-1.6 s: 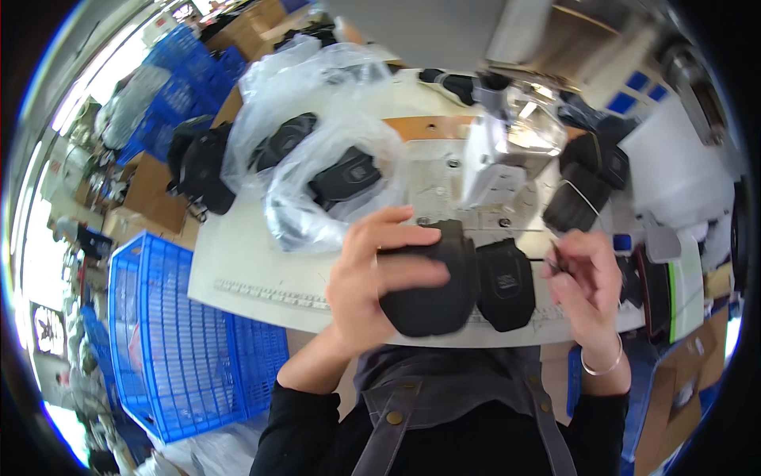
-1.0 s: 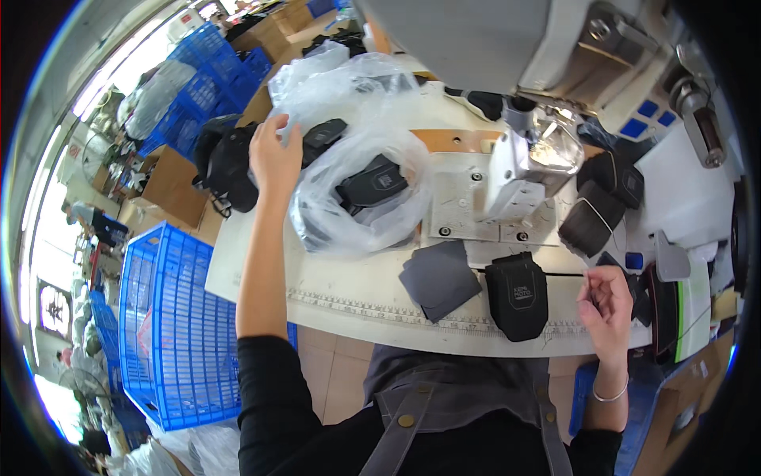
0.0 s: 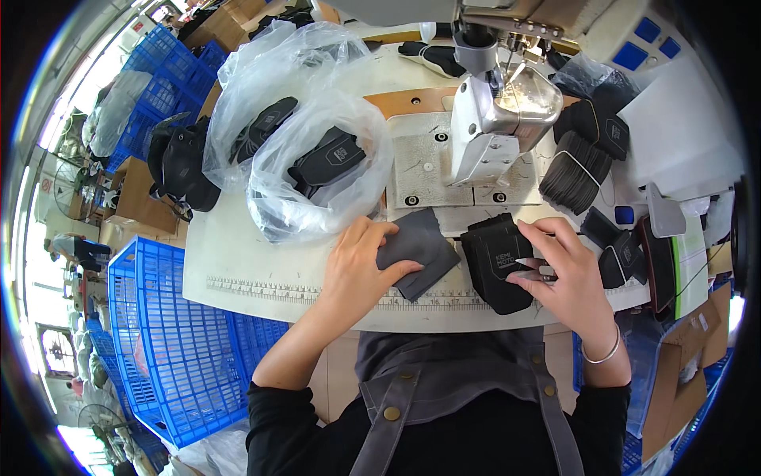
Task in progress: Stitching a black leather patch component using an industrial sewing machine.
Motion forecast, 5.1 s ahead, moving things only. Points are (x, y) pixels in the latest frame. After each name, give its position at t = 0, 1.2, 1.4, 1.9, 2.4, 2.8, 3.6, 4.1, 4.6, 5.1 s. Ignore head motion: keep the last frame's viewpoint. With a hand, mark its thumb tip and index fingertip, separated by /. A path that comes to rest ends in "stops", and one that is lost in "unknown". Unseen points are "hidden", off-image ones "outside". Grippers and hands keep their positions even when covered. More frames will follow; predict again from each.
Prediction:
grey fabric lining piece: (419, 248) (526, 222) (528, 222) (524, 231) (527, 239) (518, 243) (519, 247) (519, 244) (502, 223) (512, 215)
metal thread snips: (536, 269) (586, 264) (584, 265) (581, 280) stops
left hand: (412, 267)/(394, 229) (503, 255)/(507, 232) (505, 244)/(512, 210) (499, 262)/(502, 234) (499, 262)/(524, 237) (489, 265)/(473, 248) (492, 257)/(465, 247) (485, 255)/(455, 244) (472, 234)/(449, 222) (501, 240)/(509, 231)
right hand: (520, 275)/(527, 228) (533, 259)/(546, 257) (531, 261)/(545, 260) (528, 271)/(546, 270) (532, 271)/(551, 269) (522, 284)/(545, 274) (523, 285)/(547, 284) (526, 284)/(546, 281) (524, 282)/(532, 261) (533, 276)/(537, 279)

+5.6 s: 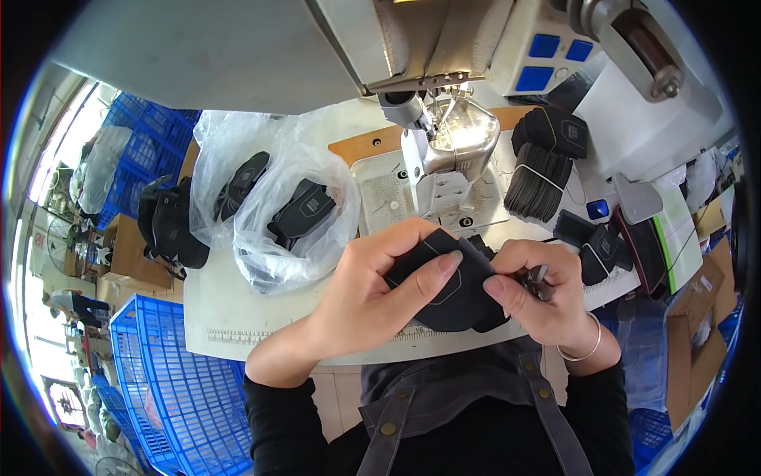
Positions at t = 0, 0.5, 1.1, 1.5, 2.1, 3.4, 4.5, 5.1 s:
black leather logo patch: (445, 284) (442, 277) (426, 253) (435, 245) (441, 246) (435, 225) (409, 189) (410, 193)
grey fabric lining piece: (472, 251) (471, 243) (459, 218) (469, 210) (477, 213) (468, 194) hidden hidden
metal thread snips: (535, 282) (535, 279) (516, 239) (520, 234) (523, 245) (518, 246) (490, 194) (489, 198)
left hand: (452, 264)/(454, 257) (447, 253)/(444, 254) (432, 223)/(428, 226) (448, 209)/(443, 221) (451, 216)/(446, 217) (441, 199)/(437, 204) (417, 146)/(421, 140) (418, 150)/(423, 145)
right hand: (490, 284)/(493, 287) (488, 278)/(489, 280) (468, 262)/(488, 268) (477, 259)/(499, 274) (482, 264)/(499, 280) (478, 243)/(491, 258) (448, 199)/(466, 231) (451, 202)/(468, 234)

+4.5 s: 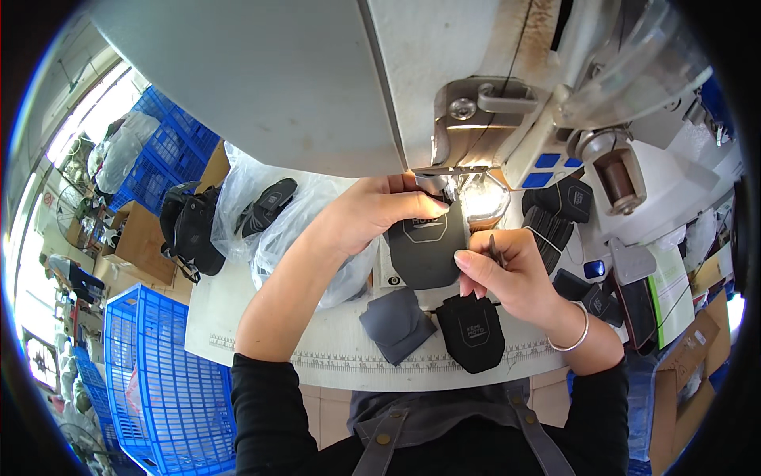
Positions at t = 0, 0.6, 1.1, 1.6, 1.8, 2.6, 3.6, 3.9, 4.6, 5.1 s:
black leather logo patch: (427, 242) (427, 246) (427, 243) (426, 237) (424, 237) (425, 228) (422, 222) (423, 219) (415, 201) (415, 202)
metal thread snips: (495, 253) (493, 257) (495, 254) (495, 250) (495, 250) (499, 246) (481, 279) (482, 278) (484, 270) (484, 271)
left hand: (439, 206)/(442, 200) (439, 210)/(444, 205) (438, 206)/(442, 199) (436, 204)/(441, 196) (432, 201)/(437, 193) (441, 250)/(447, 226) (442, 237)/(443, 209) (441, 233)/(443, 207) (432, 202)/(435, 191) (434, 195)/(441, 189)
right hand: (459, 255)/(470, 283) (460, 258)/(471, 285) (458, 256)/(471, 286) (458, 252)/(467, 280) (458, 248)/(464, 278) (464, 250)/(475, 275) (484, 241)/(478, 228) (484, 241)/(479, 228) (485, 231)/(475, 212) (487, 233)/(471, 214)

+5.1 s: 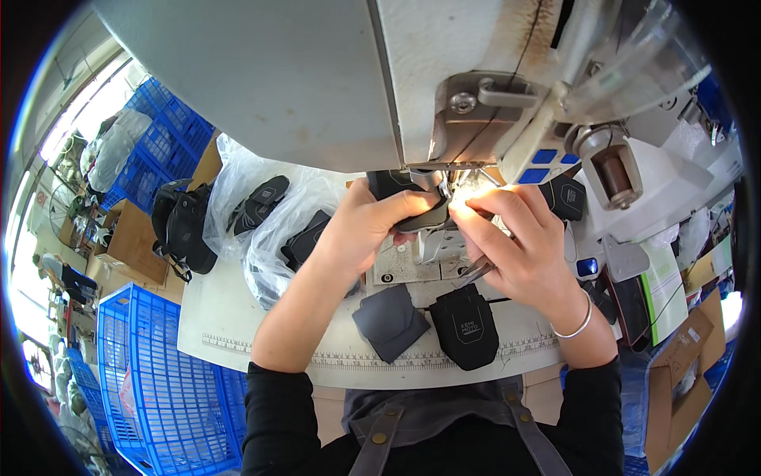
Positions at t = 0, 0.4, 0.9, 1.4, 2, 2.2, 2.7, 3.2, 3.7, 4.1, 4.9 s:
black leather logo patch: (408, 199) (406, 199) (405, 201) (403, 198) (395, 198) (395, 197) (397, 208) (397, 207) (391, 199) (390, 201) (415, 233)
left hand: (427, 192)/(434, 186) (423, 193)/(431, 183) (428, 207)/(431, 194) (418, 196)/(429, 196) (422, 202)/(430, 196) (424, 202)/(431, 192) (421, 220)/(426, 218) (426, 216)/(424, 192) (424, 198)/(429, 197) (425, 202)/(427, 206) (421, 207)/(428, 196)

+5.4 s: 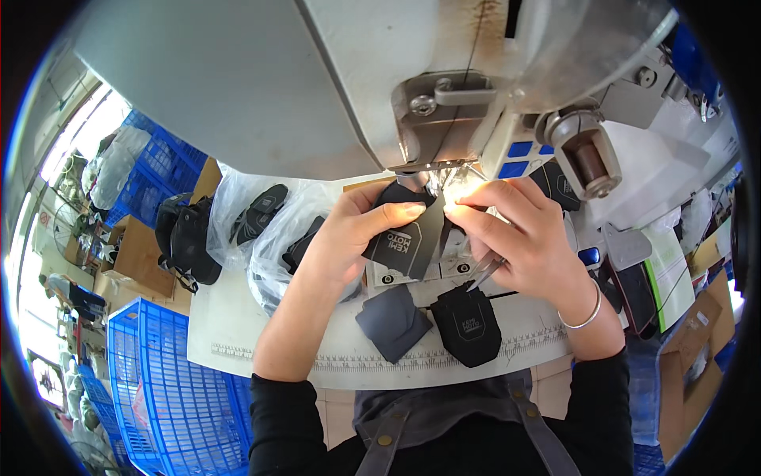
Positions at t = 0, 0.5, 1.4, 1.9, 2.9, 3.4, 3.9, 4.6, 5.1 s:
black leather logo patch: (407, 233) (410, 231) (405, 223) (405, 214) (409, 220) (409, 220) (412, 219) (408, 208) (403, 195)
left hand: (414, 205)/(421, 193) (423, 223)/(428, 215) (420, 218)/(427, 193) (414, 206)/(422, 188) (425, 210)/(427, 200) (430, 223)/(429, 220) (429, 224)/(434, 208) (424, 209)/(430, 192) (415, 186)/(421, 185)

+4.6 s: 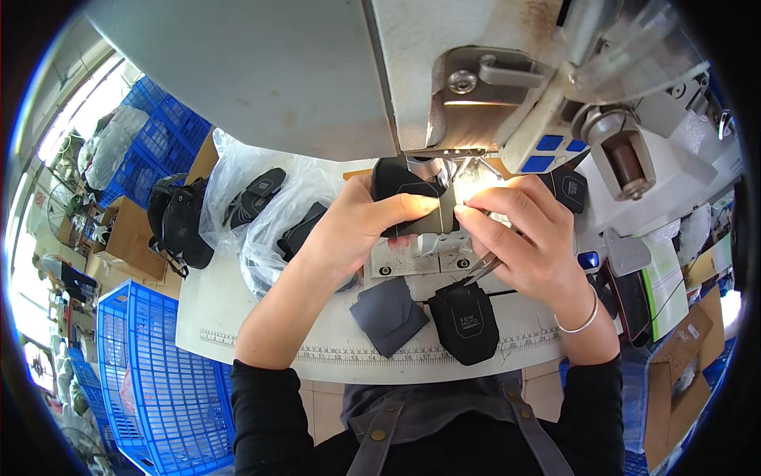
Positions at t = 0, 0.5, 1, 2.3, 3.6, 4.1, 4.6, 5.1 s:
black leather logo patch: (413, 198) (408, 184) (408, 183) (408, 188) (404, 188) (407, 188) (401, 179) (398, 177)
metal thread snips: (483, 267) (483, 265) (481, 264) (609, 252) (473, 261) (471, 265) (484, 267) (480, 266)
left hand: (430, 199)/(436, 183) (421, 176)/(426, 175) (418, 182)/(420, 183) (419, 183)/(421, 176) (423, 187)/(423, 183) (423, 181)/(423, 181) (426, 188)/(430, 188) (423, 185)/(427, 188)
right hand: (482, 230)/(474, 215) (482, 226)/(475, 210) (484, 226)/(474, 208) (604, 252)/(617, 260) (474, 223)/(471, 209) (476, 225)/(468, 208) (486, 223)/(472, 202) (486, 229)/(468, 206)

